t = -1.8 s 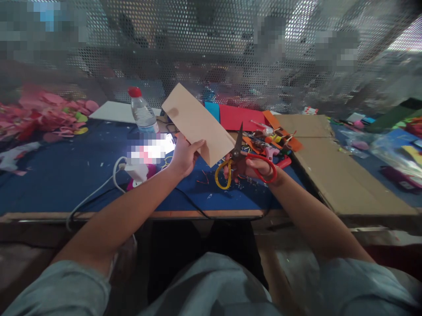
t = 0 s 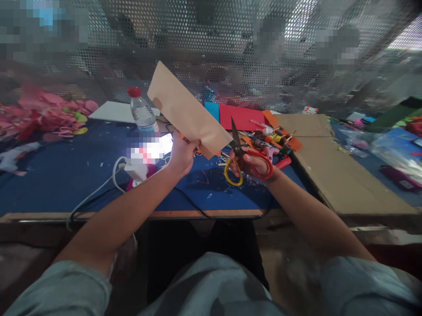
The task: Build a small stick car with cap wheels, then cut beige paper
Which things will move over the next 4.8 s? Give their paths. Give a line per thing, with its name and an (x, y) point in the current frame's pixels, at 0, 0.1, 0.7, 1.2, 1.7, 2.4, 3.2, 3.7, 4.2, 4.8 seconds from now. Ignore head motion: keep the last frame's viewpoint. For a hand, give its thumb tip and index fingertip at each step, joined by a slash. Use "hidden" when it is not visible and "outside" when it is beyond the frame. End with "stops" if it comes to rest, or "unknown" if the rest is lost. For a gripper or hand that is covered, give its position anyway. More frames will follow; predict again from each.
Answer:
beige paper sheet: (187, 112) (187, 111) (187, 110) (185, 108) (186, 109) (187, 113) (184, 111) (198, 109) (217, 148) (218, 158)
scissors with red and yellow handles: (239, 154) (239, 154) (239, 154) (239, 155) (243, 151) (235, 159) (232, 171) (233, 158) (241, 140) (240, 141)
left hand: (202, 140)/(188, 127) (203, 140)/(188, 125) (202, 140)/(187, 123) (201, 140)/(186, 122) (200, 140)/(186, 123) (201, 136)/(195, 129) (199, 133)/(197, 131) (203, 140)/(196, 131) (211, 141)/(205, 134) (221, 154)/(218, 154)
right hand: (245, 157)/(232, 159) (244, 157)/(232, 160) (243, 160)/(232, 161) (243, 161)/(232, 162) (247, 158)/(235, 159) (244, 170)/(225, 167) (248, 182)/(220, 177) (240, 167)/(223, 161) (243, 140)/(229, 142) (230, 156)/(232, 142)

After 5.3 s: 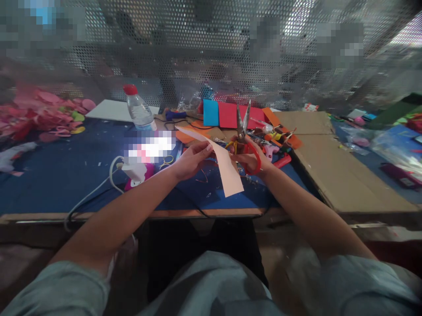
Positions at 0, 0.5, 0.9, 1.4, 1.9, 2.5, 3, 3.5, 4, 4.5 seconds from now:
beige paper sheet: (220, 155) (218, 159) (211, 151) (208, 146) (212, 150) (212, 150) (216, 155) (218, 156) (222, 149) (226, 145)
scissors with red and yellow handles: (241, 139) (242, 139) (242, 137) (235, 151) (236, 161) (242, 166) stops
left hand: (215, 145)/(219, 150) (208, 137)/(219, 146) (212, 145)/(211, 140) (207, 142)/(202, 127) (213, 149)/(203, 132) (216, 149)/(205, 134) (223, 165)/(215, 142) (223, 168)/(217, 143) (223, 173)/(222, 147) (221, 179)/(223, 146)
right hand: (229, 158)/(232, 141) (231, 160)/(232, 141) (232, 149)/(232, 139) (228, 158)/(228, 147) (229, 156)/(226, 149) (228, 155)/(231, 162) (230, 149)/(235, 153) (234, 147)/(239, 148) (242, 147)/(247, 145) (245, 146)/(249, 145)

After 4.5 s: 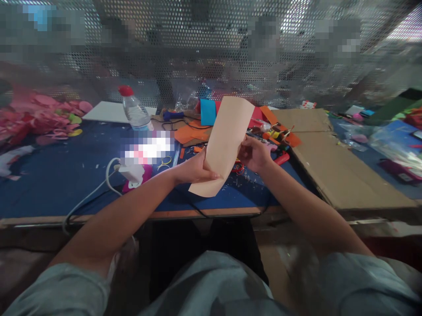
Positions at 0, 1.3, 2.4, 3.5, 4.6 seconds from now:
beige paper sheet: (224, 145) (229, 147) (227, 150) (227, 156) (225, 164)
left hand: (218, 178)/(221, 146) (221, 182)/(226, 154) (220, 182)/(226, 155) (220, 188)/(234, 158) (221, 172)/(223, 152)
right hand: (243, 145)/(246, 144) (256, 141)/(255, 138) (251, 137)/(254, 139) (259, 127)/(262, 136) (272, 122)/(269, 127)

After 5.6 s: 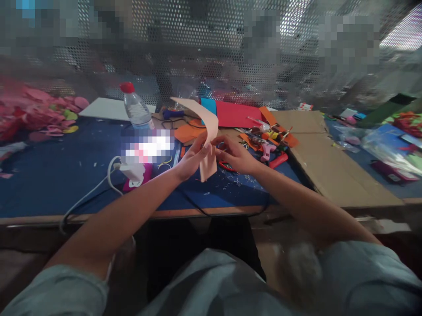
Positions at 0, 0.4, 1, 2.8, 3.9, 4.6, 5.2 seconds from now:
beige paper sheet: (210, 130) (231, 117) (236, 118) (216, 113) (209, 112) (227, 115) (228, 117)
right hand: (213, 150)/(211, 145) (213, 147)/(213, 138) (220, 147)/(219, 138) (224, 141)/(225, 127) (218, 150)/(228, 123) (224, 139)/(232, 122) (224, 142)/(231, 123)

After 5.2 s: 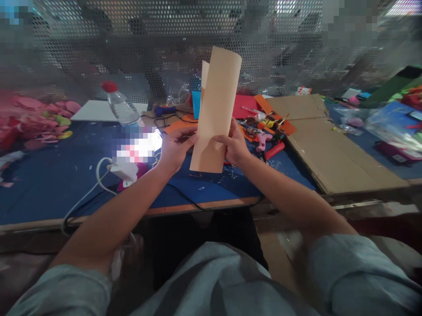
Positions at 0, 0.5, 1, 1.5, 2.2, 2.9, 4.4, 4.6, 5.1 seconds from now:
left hand: (199, 136)/(196, 129) (200, 140)/(198, 126) (201, 142)/(200, 127) (198, 140)/(198, 126) (201, 140)/(199, 124) (206, 147)/(203, 122) (209, 153)/(205, 123) stops
right hand: (214, 136)/(221, 116) (215, 137)/(221, 116) (216, 134)/(220, 113) (213, 139)/(217, 117) (215, 141)/(219, 112) (223, 127)/(224, 101) (219, 132)/(222, 102) (219, 130)/(220, 101) (218, 129)/(224, 99)

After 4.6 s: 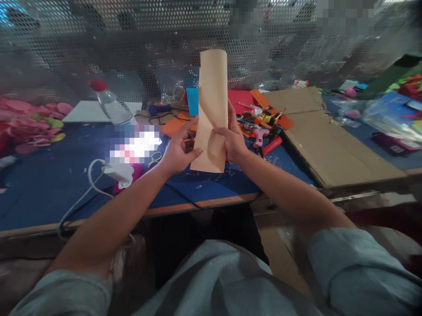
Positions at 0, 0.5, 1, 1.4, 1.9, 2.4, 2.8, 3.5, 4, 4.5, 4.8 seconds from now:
beige paper sheet: (212, 111) (213, 109) (218, 102) stops
right hand: (213, 127)/(214, 97) (212, 126)/(218, 95) (208, 128)/(221, 101) (208, 129)/(219, 104) (206, 132)/(216, 109) (206, 132)/(217, 108) (206, 131)/(217, 109) stops

